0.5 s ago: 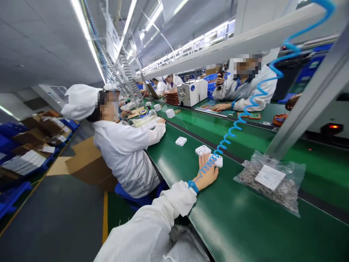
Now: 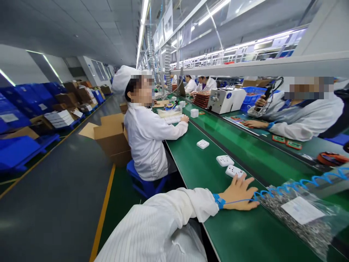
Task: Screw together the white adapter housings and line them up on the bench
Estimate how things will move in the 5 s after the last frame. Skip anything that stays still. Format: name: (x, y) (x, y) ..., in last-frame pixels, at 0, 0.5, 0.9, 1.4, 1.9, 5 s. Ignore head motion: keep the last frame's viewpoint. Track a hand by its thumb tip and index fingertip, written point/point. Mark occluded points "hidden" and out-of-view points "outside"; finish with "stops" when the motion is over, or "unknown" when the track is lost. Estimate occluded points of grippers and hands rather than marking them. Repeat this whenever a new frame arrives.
left hand: (256, 205)/(256, 188) outside outside outside outside outside

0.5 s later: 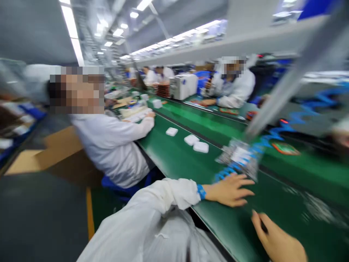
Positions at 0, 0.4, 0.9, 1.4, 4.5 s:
white adapter housing: outside outside outside outside (246, 222)
left hand: (246, 202)/(249, 193) (249, 216)/(264, 223) (246, 218)/(259, 227) (251, 231)/(269, 224) (242, 220)/(253, 214)

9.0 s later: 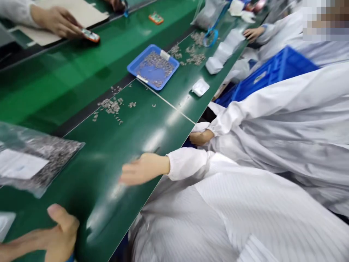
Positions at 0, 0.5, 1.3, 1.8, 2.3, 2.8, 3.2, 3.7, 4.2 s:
white adapter housing: (200, 87) (202, 87) (132, 167) stops
black-handled screwdriver: hidden hidden (184, 102) (173, 120) (158, 144) (137, 176) (133, 171) (132, 169) (135, 168)
right hand: (123, 181)/(123, 178) (208, 95)/(204, 91) (181, 102)/(184, 100) (130, 179)/(118, 185) (131, 178)/(121, 181) (123, 183)/(123, 179) (121, 177)/(123, 173) (120, 178)/(119, 173) (126, 178)/(125, 177)

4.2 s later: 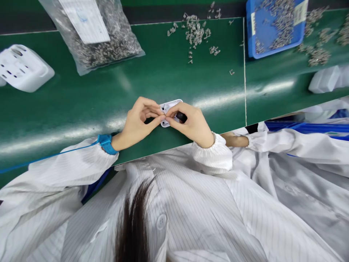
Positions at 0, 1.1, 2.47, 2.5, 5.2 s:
white adapter housing: (171, 113) (167, 115) (170, 120) (171, 120) hidden
black-handled screwdriver: (181, 116) (172, 111) (201, 104) (202, 103) (199, 112)
left hand: (164, 120)/(159, 107) (163, 117)/(167, 99) (168, 123)/(173, 111) (168, 123)/(173, 110) unknown
right hand: (167, 118)/(166, 117) (163, 110)/(164, 110) (189, 81)/(183, 100) (194, 78)/(187, 99) (166, 107)/(170, 112)

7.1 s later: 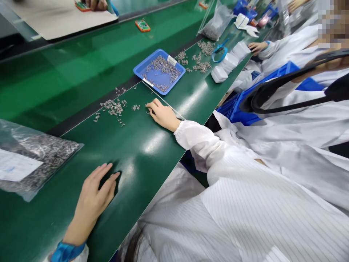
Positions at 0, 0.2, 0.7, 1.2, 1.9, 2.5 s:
black-handled screwdriver: hidden hidden hidden (145, 139) (134, 123) (131, 125)
left hand: (113, 179)/(117, 173) (116, 177)/(120, 172) (116, 171)/(117, 161) (113, 150)/(113, 145) (116, 130)/(118, 120) (121, 125)/(120, 122)
right hand: (150, 110)/(148, 106) (139, 107)/(138, 102) (127, 117)/(127, 115) (109, 158)/(106, 149) (127, 121)/(125, 119) (125, 124)/(124, 122)

